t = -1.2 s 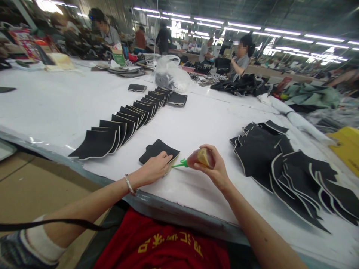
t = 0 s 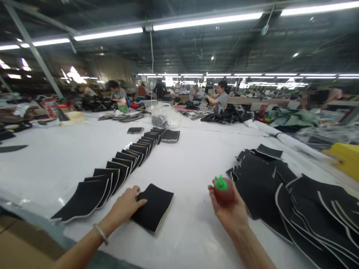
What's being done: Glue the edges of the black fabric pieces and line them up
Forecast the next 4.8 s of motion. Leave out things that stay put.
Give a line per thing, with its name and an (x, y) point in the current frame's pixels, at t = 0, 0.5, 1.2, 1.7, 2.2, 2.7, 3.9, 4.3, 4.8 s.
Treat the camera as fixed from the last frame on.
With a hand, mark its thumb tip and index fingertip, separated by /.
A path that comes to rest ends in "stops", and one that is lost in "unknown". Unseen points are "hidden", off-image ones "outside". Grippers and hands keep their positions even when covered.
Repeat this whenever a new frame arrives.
glue bottle with green nozzle: (223, 191) (258, 182) (349, 200) outside (322, 195) (249, 183) (217, 187) (203, 188) (203, 187)
black fabric piece: (153, 207) (168, 142) (170, 133) stops
black fabric piece: hidden hidden (255, 172) (266, 187) (221, 193) (174, 199) (167, 194) (162, 193) (161, 193)
left hand: (146, 192)/(143, 187) (164, 142)/(162, 143) (199, 145)/(196, 148) (242, 184)/(238, 171) (181, 178)/(190, 169) (177, 207)/(173, 202) (173, 197)/(178, 192) (174, 198)/(180, 193) (174, 201)/(178, 194)
right hand: (225, 178)/(218, 177) (259, 183)/(242, 172) (331, 189)/(314, 176) outside (352, 199)/(310, 173) (264, 176)/(244, 172) (214, 189)/(221, 175) (194, 193)/(203, 175) (196, 192)/(203, 176)

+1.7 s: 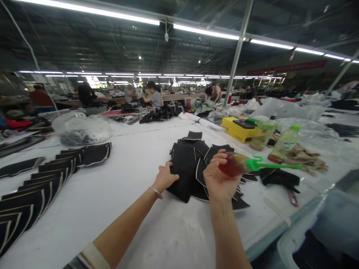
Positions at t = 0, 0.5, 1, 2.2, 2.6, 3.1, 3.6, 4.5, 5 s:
glue bottle with green nozzle: (236, 164) (210, 164) (167, 181) (139, 205) (121, 218) (121, 216) (124, 218) (122, 233) (123, 228)
black fabric piece: (182, 176) (142, 209) (75, 265) (66, 260) (59, 264) (62, 262) (65, 262) (68, 260) (71, 256)
left hand: (176, 178)/(172, 167) (96, 220)/(112, 198) (104, 259)/(101, 255) (95, 250)/(109, 233) (97, 250)/(111, 233) (98, 255)/(109, 235) (95, 259)/(107, 237) (94, 264)/(106, 241) (95, 263)/(106, 239)
right hand: (237, 163)/(226, 149) (220, 159)/(201, 151) (175, 170)/(162, 173) (132, 211)/(142, 187) (110, 232)/(118, 201) (112, 230)/(119, 202) (116, 228)/(123, 201) (114, 245)/(122, 215) (117, 241)/(123, 212)

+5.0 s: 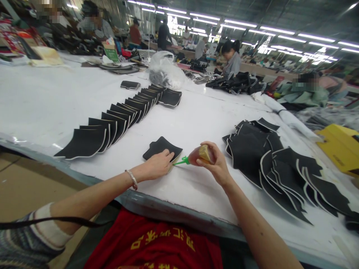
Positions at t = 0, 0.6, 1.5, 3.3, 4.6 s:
glue bottle with green nozzle: (201, 155) (205, 152) (202, 158) (283, 151) (309, 156)
black fabric piece: (162, 149) (162, 150) (162, 150) (161, 155) (170, 96)
left hand: (170, 162)/(174, 155) (169, 163)/(169, 165) (169, 162)/(174, 156) (92, 178)/(94, 173) (188, 106)/(181, 106)
right hand: (196, 160)/(202, 145) (198, 156)/(206, 143) (200, 158)/(206, 146) (305, 150)/(280, 139) (326, 158)/(296, 142)

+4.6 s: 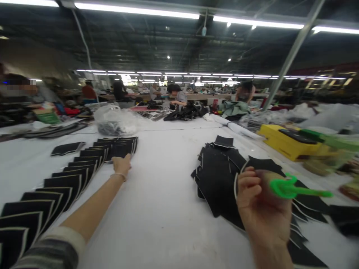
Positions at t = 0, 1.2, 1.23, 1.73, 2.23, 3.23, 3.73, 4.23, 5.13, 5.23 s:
glue bottle with green nozzle: (270, 188) (243, 187) (239, 187) (219, 194) (213, 195) (197, 211) (153, 243) (137, 247) (150, 234) (153, 224)
black fabric piece: (120, 150) (118, 160) stops
black fabric piece: hidden (134, 261) (132, 259) (127, 245) (106, 256) (95, 249) stops
left hand: (144, 154)/(136, 155) outside outside outside outside/(130, 255) (115, 266)/(117, 255) (113, 255)/(129, 233) (117, 255)/(128, 237) (113, 262)/(128, 232) (111, 264)/(127, 232)
right hand: (286, 193)/(252, 170) (258, 182)/(237, 173) (254, 182)/(233, 174) (230, 185)/(219, 182) (224, 185)/(214, 184) (202, 201)/(198, 195) (141, 260)/(156, 217) (124, 263)/(133, 224) (141, 239)/(153, 210) (144, 231)/(158, 205)

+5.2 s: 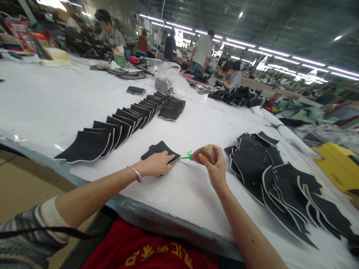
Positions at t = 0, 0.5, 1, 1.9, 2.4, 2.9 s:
glue bottle with green nozzle: (204, 155) (197, 164) (197, 164) (197, 167) (198, 165) (252, 160)
left hand: (170, 164)/(176, 156) (168, 164)/(173, 159) (169, 164)/(173, 159) (168, 165)/(173, 159) (168, 164)/(173, 157) (158, 149)/(154, 145)
right hand: (200, 155)/(208, 148) (194, 162)/(201, 153) (192, 167)/(199, 157) (196, 166)/(203, 155) (198, 164)/(202, 156) (264, 158)/(243, 151)

